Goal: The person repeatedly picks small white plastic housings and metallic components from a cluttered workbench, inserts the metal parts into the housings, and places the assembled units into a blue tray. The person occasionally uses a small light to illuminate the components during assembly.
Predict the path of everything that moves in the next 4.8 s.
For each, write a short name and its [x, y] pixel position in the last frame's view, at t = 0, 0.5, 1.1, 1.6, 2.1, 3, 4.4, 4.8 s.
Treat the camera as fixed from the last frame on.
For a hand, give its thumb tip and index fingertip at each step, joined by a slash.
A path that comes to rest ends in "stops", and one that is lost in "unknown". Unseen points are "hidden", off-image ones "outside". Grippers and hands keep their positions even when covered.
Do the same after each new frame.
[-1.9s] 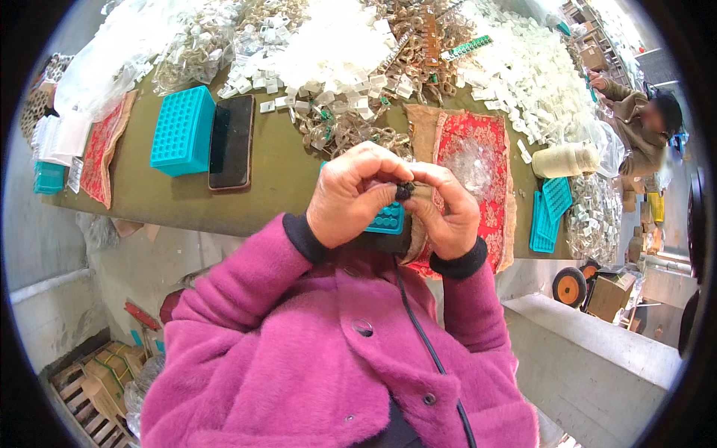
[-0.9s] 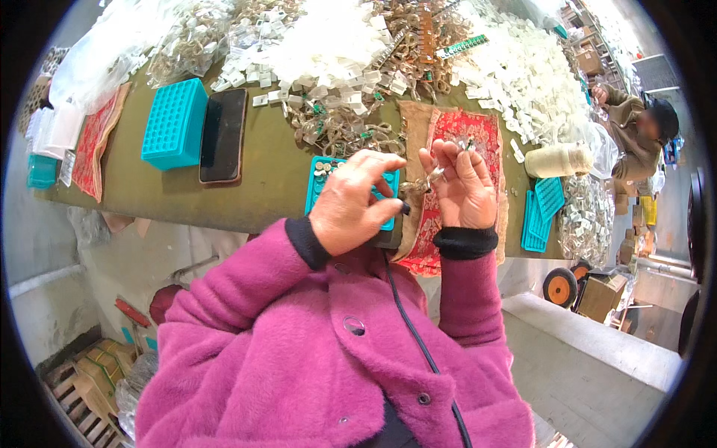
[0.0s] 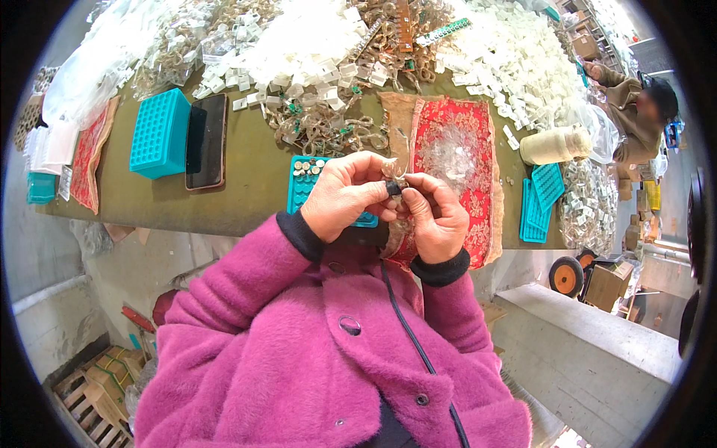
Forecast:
coiled LED wire string with small circuit board: [395, 178] [403, 186] [407, 191] [412, 196] [417, 200] [410, 192] [345, 231] [335, 232]
left hand: [393, 184]/[398, 172] [396, 188]/[399, 182] [395, 179]/[393, 162] [396, 196]/[402, 184] [400, 191]/[406, 187] [391, 192]/[409, 174] [329, 229]/[332, 218] [312, 229]/[322, 217]
right hand: [407, 192]/[410, 174] [410, 194]/[413, 183] [423, 190]/[416, 182] [429, 191]/[422, 181] [435, 189]/[418, 185] [415, 196]/[420, 183] [348, 230]/[347, 218] [337, 231]/[340, 213]

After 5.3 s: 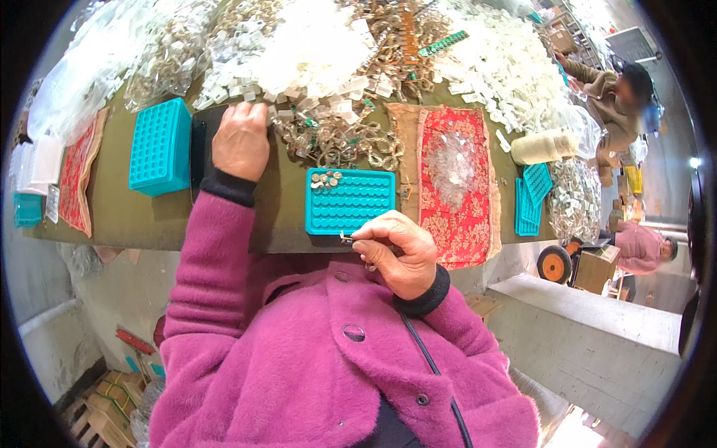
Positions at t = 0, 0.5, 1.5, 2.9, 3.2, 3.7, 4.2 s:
coiled LED wire string with small circuit board: [356, 242] [354, 242] [377, 253] [361, 244] [352, 244] [323, 243] [319, 243]
small white hinged plastic housing: [251, 138] [249, 166] [343, 235] [346, 238] [329, 234] [291, 235] [291, 231]
left hand: [255, 123]/[261, 115] [246, 167]/[253, 155] [343, 239]/[350, 220] [341, 242]/[348, 223] [335, 244]/[337, 220] [297, 240]/[306, 225] [294, 249]/[305, 232]
right hand: [357, 248]/[358, 237] [361, 236]/[362, 234] [379, 240]/[387, 234] [362, 235]/[371, 229] [360, 236]/[360, 239] [346, 190]/[346, 168] [344, 187]/[349, 173]

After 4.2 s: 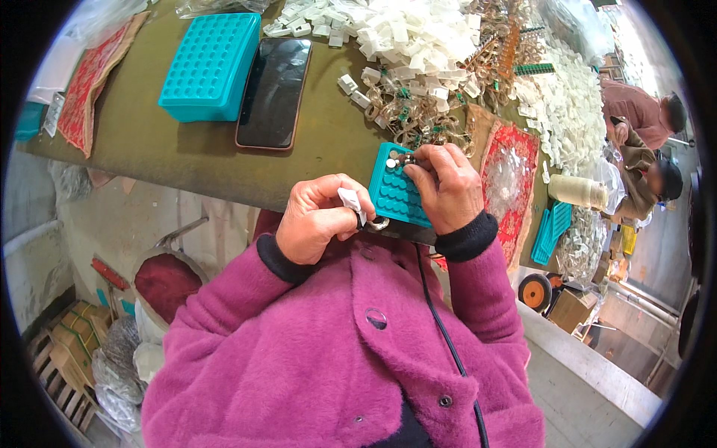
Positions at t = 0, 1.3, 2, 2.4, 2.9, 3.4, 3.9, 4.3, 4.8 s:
coiled LED wire string with small circuit board: [378, 224] [405, 242] [384, 233] [396, 230] [415, 256] [418, 265] [420, 273] [422, 280] [446, 287]
small white hinged plastic housing: [353, 204] [403, 218] [371, 195] [384, 200] [413, 220] [420, 236] [412, 247] [421, 250] [437, 261]
silver button cell battery: [410, 160] [409, 227] hidden hidden hidden hidden hidden hidden hidden
silver button cell battery: hidden [408, 162] [401, 163] [410, 194] [421, 238] hidden hidden hidden hidden
left hand: [345, 222]/[367, 209] [393, 235]/[408, 219] [369, 210]/[383, 201] [376, 217]/[393, 197] [401, 238]/[413, 226] [408, 255]/[419, 240] [407, 266]/[422, 243] [413, 262]/[430, 243] [420, 260]/[444, 249]
right hand: [411, 170]/[420, 158] [416, 236]/[420, 216] [407, 168]/[412, 159] [417, 188]/[420, 183] [415, 244]/[425, 237] [418, 249]/[428, 238] [420, 258]/[411, 252] [427, 262]/[416, 265] [444, 262]/[437, 269]

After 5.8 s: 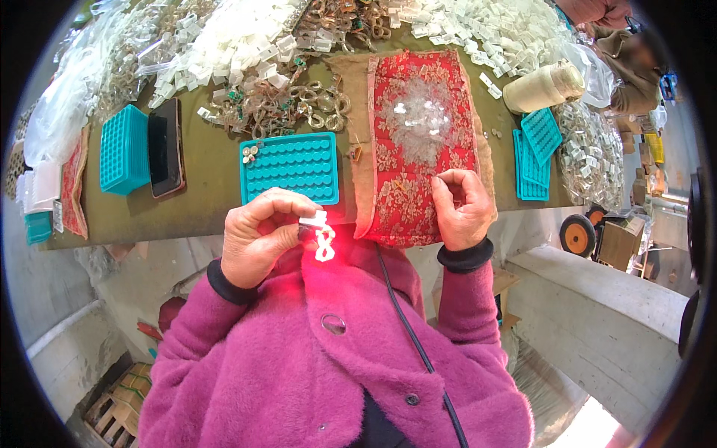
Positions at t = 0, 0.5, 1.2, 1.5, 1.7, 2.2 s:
coiled LED wire string with small circuit board: [325, 243] [314, 267] [281, 259] [278, 257] [278, 259] [267, 265]
small white hinged plastic housing: [314, 220] [315, 231] [303, 231] [300, 229] [299, 232] [291, 237]
left hand: [311, 231]/[312, 214] [306, 243]/[299, 213] [284, 234]/[297, 213] [284, 232]/[298, 214] [284, 233]/[299, 217] [281, 239]/[289, 228]
right hand: [438, 181]/[441, 177] [381, 207]/[376, 197] [317, 231]/[317, 220] [313, 230]/[318, 222] [310, 232]/[313, 225] [300, 244]/[299, 235]

